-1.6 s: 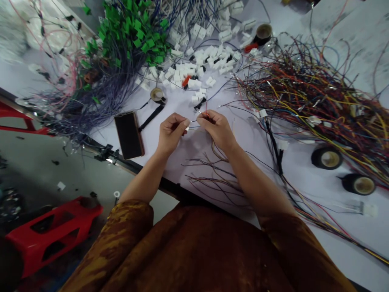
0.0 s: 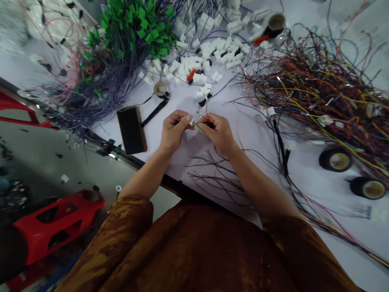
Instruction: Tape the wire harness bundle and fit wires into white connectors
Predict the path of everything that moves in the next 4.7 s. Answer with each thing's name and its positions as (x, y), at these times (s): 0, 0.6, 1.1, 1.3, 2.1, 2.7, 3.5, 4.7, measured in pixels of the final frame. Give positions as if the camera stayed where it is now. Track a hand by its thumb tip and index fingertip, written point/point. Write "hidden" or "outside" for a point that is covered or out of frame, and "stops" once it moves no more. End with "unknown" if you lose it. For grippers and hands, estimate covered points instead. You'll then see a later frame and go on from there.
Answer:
right hand: (198, 124)/(203, 128) (201, 117)/(202, 121) (201, 117)/(204, 120) (201, 119)/(204, 122) (199, 123)/(202, 127) (200, 121)/(204, 126) (202, 120)/(204, 124) (199, 124)/(202, 129)

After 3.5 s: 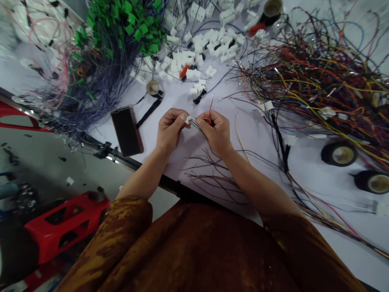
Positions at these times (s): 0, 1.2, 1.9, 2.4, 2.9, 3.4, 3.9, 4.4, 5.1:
left hand: (186, 115)/(184, 119) (186, 113)/(183, 119) (188, 113)/(184, 119) (190, 117)/(187, 122) (187, 117)/(186, 121) (189, 118)/(189, 108) (190, 117)/(190, 117) (186, 113)/(185, 119) (189, 115)/(187, 122)
right hand: (197, 118)/(199, 123) (194, 122)/(197, 128) (194, 121)/(198, 126) (194, 121)/(198, 127) (192, 120)/(193, 123) (193, 121)/(198, 133) (195, 120)/(196, 124) (191, 119)/(196, 124) (194, 124)/(200, 130)

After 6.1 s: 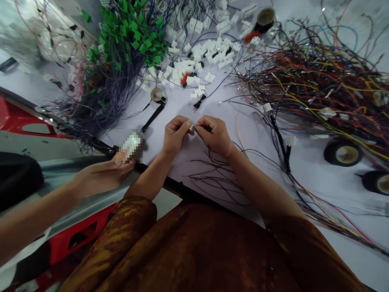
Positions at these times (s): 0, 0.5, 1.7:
left hand: (193, 122)/(191, 126) (192, 123)/(193, 124) (140, 158)/(118, 148)

